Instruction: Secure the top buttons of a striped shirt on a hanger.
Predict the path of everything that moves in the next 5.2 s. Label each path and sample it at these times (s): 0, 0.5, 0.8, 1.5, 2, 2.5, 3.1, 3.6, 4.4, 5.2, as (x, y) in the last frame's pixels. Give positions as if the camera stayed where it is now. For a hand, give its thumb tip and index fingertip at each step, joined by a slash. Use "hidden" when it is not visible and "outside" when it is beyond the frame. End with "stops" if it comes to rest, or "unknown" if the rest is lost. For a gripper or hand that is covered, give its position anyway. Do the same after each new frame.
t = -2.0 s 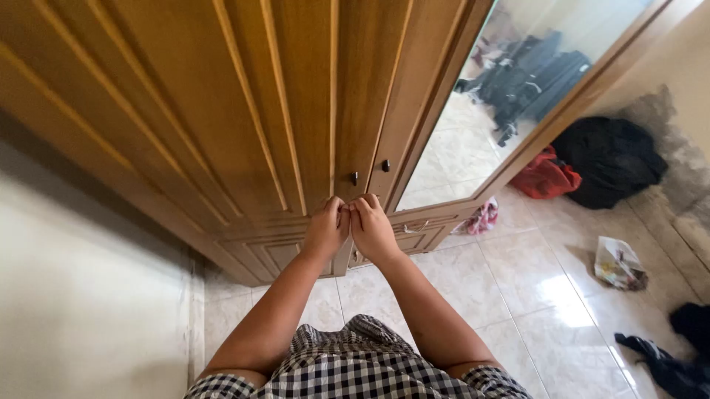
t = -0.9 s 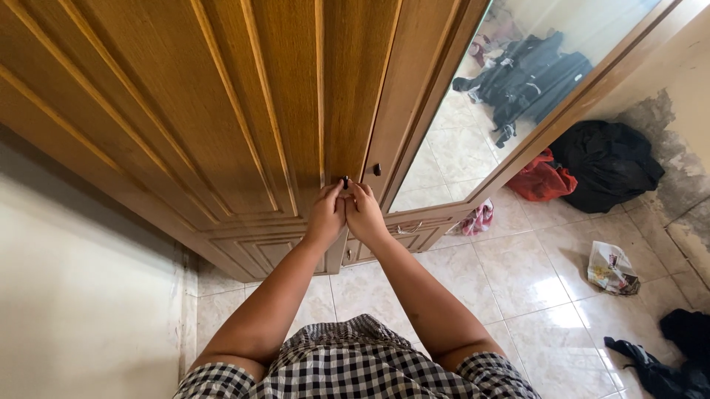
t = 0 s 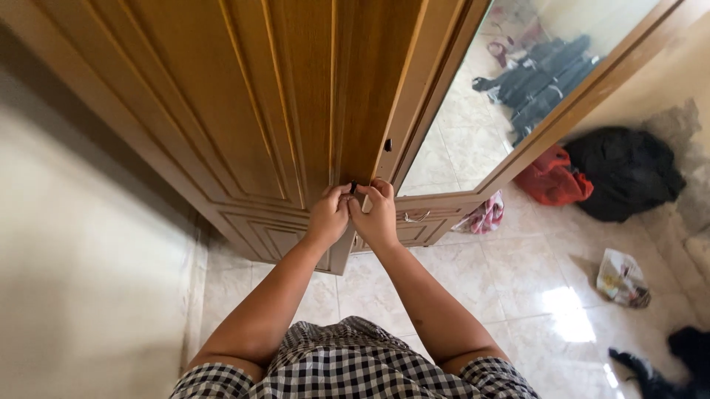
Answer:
wooden wardrobe door: (261, 127) (118, 177) outside outside outside outside stops
gray-green plastic hanger: hidden hidden hidden hidden hidden hidden hidden hidden (287, 40) (255, 25)
left hand: (345, 196)/(348, 186) (242, 234)/(243, 235) (152, 263)/(152, 257) outside outside (104, 244)/(114, 237) (227, 207)/(234, 204) (282, 163)/(283, 151) (298, 124)/(308, 105) (282, 120)/(291, 117)
right hand: (354, 200)/(361, 188) (258, 244)/(262, 237) (172, 269)/(187, 265) (16, 276)/(28, 267) (10, 268)/outside (105, 241)/(90, 234) (231, 208)/(222, 199) (292, 164)/(289, 136) (308, 124)/(312, 98) (293, 113)/(295, 90)

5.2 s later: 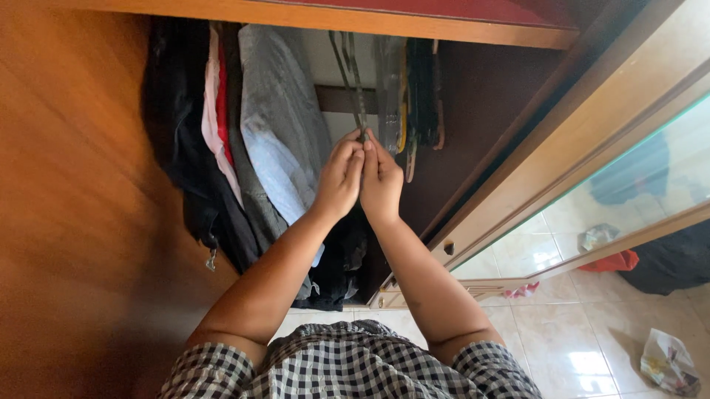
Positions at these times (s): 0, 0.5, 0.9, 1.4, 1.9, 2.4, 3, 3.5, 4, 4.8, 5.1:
gray-green plastic hanger: (353, 83) (345, 76) (343, 76) (344, 76) (349, 80) (345, 207) (300, 288) (159, 382) outside hidden hidden
left hand: (360, 150)/(363, 150) (361, 143)/(361, 142) (355, 144)/(354, 147) (356, 147)/(355, 150) (355, 146)/(355, 147) (347, 222)/(344, 221) (292, 240)/(296, 237) (79, 325)/(110, 315) outside unknown
right hand: (367, 147)/(367, 131) (364, 137)/(359, 127) (358, 140)/(355, 140) (359, 143)/(357, 144) (359, 142)/(356, 140) (352, 214)/(348, 211) (302, 235)/(299, 240) (76, 332)/(95, 333) outside unknown

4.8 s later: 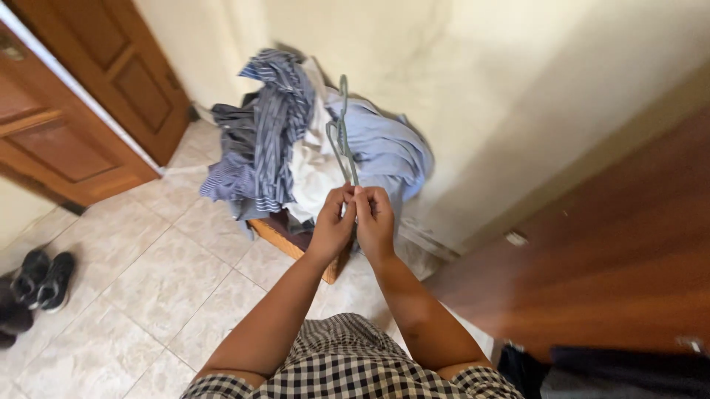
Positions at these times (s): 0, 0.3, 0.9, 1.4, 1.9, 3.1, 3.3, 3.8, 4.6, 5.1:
gray-green plastic hanger: (342, 144) (301, 134) (266, 62) (286, 35) (278, 41) (311, 64) (320, 65) (332, 77) (352, 87) (356, 82)
navy shirt with white stripes: (277, 127) (277, 127) (277, 127) (277, 127) (277, 127) (277, 127) (277, 127) (277, 127) (317, 126) (299, 128)
left hand: (356, 202)/(354, 201) (316, 177)/(309, 166) (292, 125)/(278, 112) (295, 123)/(289, 97) (272, 68)/(272, 65) (295, 82)/(302, 74) (299, 78)/(308, 73) (299, 81)/(304, 68) (306, 79)/(303, 64) (301, 92)/(306, 86)
right hand: (360, 190)/(359, 198) (321, 166)/(318, 176) (294, 118)/(294, 107) (296, 75)/(294, 79) (289, 70)/(286, 83) (300, 79)/(291, 87) (303, 82)/(303, 87) (309, 89)/(315, 94) (322, 95)/(331, 96) (326, 87)/(328, 94)

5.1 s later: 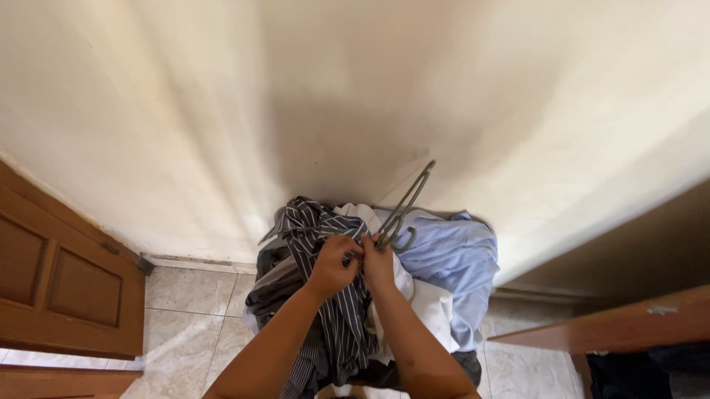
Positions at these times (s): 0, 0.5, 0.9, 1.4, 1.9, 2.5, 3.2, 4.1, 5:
gray-green plastic hanger: (397, 216) (418, 245) (408, 259) (407, 239) (399, 205) (396, 210) (397, 228) stops
navy shirt with white stripes: (331, 272) outside outside (446, 328) (404, 229) (400, 214) (407, 245) outside outside
left hand: (354, 260)/(358, 252) (344, 256)/(345, 241) (354, 256)/(354, 246) (369, 249)/(365, 240) (372, 243)/(380, 234) (358, 244)/(370, 223) (341, 222)/(338, 228) (349, 257)/(348, 248) (361, 258)/(361, 252)
right hand: (366, 235)/(371, 241) (400, 260)/(396, 253) (418, 272)/(414, 271) (407, 263)/(406, 259) (414, 221)/(412, 218) (410, 216)/(417, 205) (393, 249)/(394, 238) (361, 259)/(361, 250) (372, 254)/(370, 254)

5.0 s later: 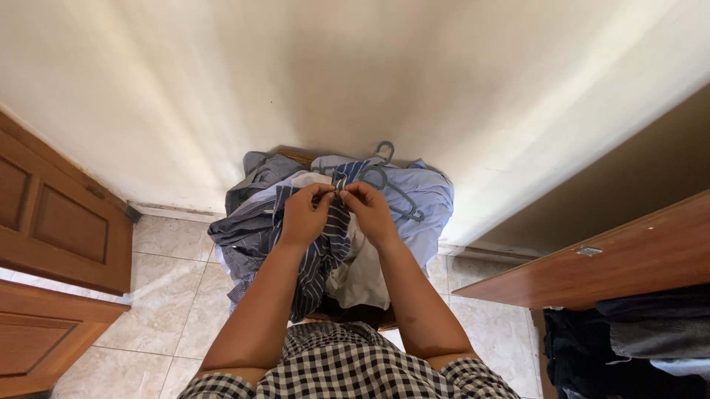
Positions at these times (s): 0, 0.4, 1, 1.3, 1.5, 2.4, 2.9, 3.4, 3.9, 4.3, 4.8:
navy shirt with white stripes: (319, 238) (309, 249) (316, 241) (334, 231) (338, 246) (341, 253) (342, 256) (344, 255) (340, 252) (337, 249) (343, 253)
left hand: (331, 193)/(331, 188) (319, 185)/(321, 181) (301, 182)/(298, 176) (333, 197)/(325, 162) (348, 202)/(329, 173) (348, 201)/(343, 195) (350, 207)/(348, 201) (353, 204)/(358, 197) (341, 187)/(344, 186) (331, 186)/(333, 185) (355, 197)/(346, 189)
right hand: (345, 193)/(343, 194) (336, 206)/(335, 203) (359, 181)/(373, 182) (374, 165)/(390, 171) (370, 178)/(382, 183) (357, 201)/(356, 195) (360, 207)/(362, 204) (367, 196)/(368, 193) (353, 209)/(352, 218) (360, 204)/(357, 203) (364, 194)/(362, 187)

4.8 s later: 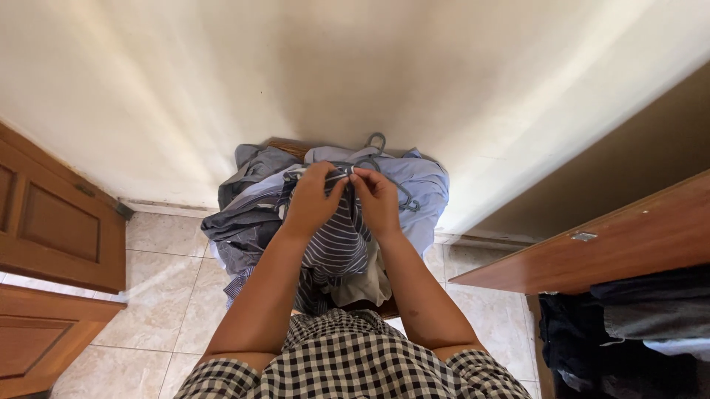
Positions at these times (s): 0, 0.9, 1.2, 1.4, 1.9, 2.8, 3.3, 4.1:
left hand: (344, 181)/(334, 173) (337, 186)/(338, 179) (333, 178)/(338, 173) (332, 170)/(337, 169) (318, 167)/(326, 167) (346, 184)/(340, 183) stops
right hand: (353, 178)/(351, 171) (351, 184)/(352, 180) (350, 184)/(352, 180) (345, 192)/(349, 194) (347, 194)/(346, 195) (356, 181)/(358, 179) (351, 185)/(354, 182) (351, 183)/(353, 180)

